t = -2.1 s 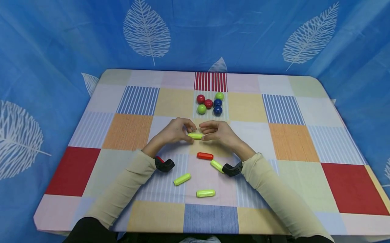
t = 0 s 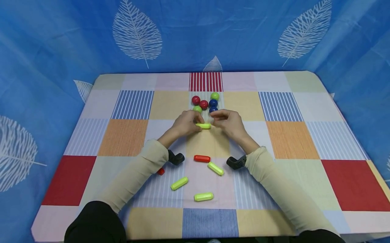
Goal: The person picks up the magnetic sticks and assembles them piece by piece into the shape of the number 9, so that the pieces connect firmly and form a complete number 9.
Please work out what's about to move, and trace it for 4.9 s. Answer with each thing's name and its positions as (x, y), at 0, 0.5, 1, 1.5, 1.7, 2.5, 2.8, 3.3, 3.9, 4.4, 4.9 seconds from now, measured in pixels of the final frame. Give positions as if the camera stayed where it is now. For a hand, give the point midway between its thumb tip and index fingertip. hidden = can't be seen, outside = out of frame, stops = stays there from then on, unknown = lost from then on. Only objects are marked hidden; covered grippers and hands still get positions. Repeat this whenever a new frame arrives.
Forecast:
blue magnetic ball: (213, 110) (213, 111) (213, 110) (215, 111) (221, 112) (231, 122) (222, 124) (216, 125) stops
right hand: (213, 118) (216, 108) (214, 110) (217, 110) (223, 111) (233, 121) (223, 124) (217, 124) stops

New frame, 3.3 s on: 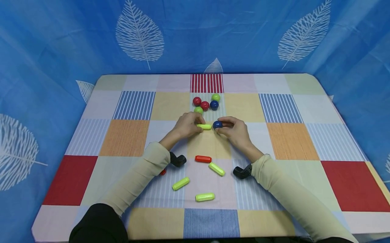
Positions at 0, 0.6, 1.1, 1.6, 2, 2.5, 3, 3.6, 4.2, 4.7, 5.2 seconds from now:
green magnetic ball: (199, 110) (199, 110) (199, 110) (199, 110) (199, 110) (199, 110) (199, 112) (198, 111) (182, 122) (191, 126) (193, 125)
left hand: (205, 128) (207, 127) (205, 125) (205, 126) (205, 125) (198, 111) (198, 112) (199, 111) (183, 121) (191, 125) (194, 125)

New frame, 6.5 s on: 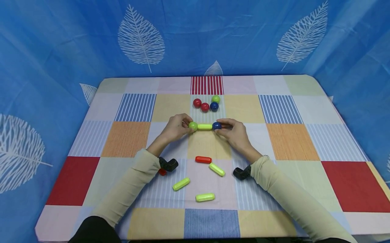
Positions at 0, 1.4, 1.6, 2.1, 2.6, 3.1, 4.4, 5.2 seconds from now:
red magnetic stick: (162, 171) (162, 171) (157, 168) (160, 168) (169, 159) (178, 152) (185, 134) (191, 134)
left hand: (194, 126) (156, 164) (157, 167) (162, 169) (170, 161) (180, 153) (187, 134) (193, 134)

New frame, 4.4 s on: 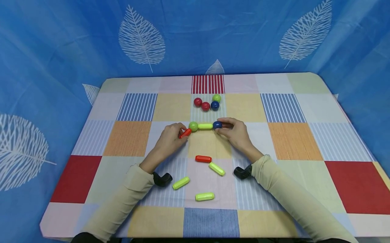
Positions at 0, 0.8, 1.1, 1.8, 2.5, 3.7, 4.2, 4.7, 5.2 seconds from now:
red magnetic ball: (198, 102) (198, 102) (198, 102) (198, 102) (198, 102) (199, 102) (193, 103) (185, 107) (180, 114)
left hand: (188, 134) (193, 134) (195, 134) (195, 134) (193, 122) (200, 101) (195, 101) (187, 106) (180, 111)

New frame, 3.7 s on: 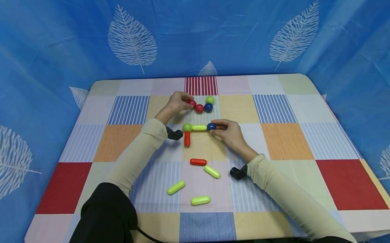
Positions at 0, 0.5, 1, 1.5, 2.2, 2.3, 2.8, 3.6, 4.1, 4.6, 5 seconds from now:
red magnetic ball: (192, 104) (186, 104) (178, 109) (173, 115) (166, 129) (166, 131) (167, 140) (180, 151) (185, 152) stops
left hand: (194, 103) (188, 103) (180, 107) (173, 113) (166, 128) (166, 130) (167, 140) (182, 151) (187, 152) stops

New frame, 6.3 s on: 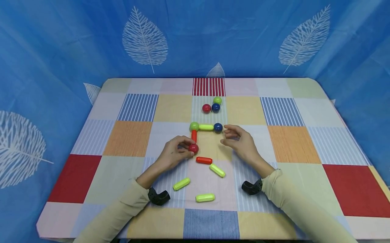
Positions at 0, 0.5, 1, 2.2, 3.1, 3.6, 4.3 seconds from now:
red magnetic stick: (204, 160) (204, 160) (204, 160) (204, 159) (211, 156) (217, 149) (211, 149)
right hand: (224, 134) (211, 153) (208, 155) (204, 161) (211, 156) (217, 150) (211, 150)

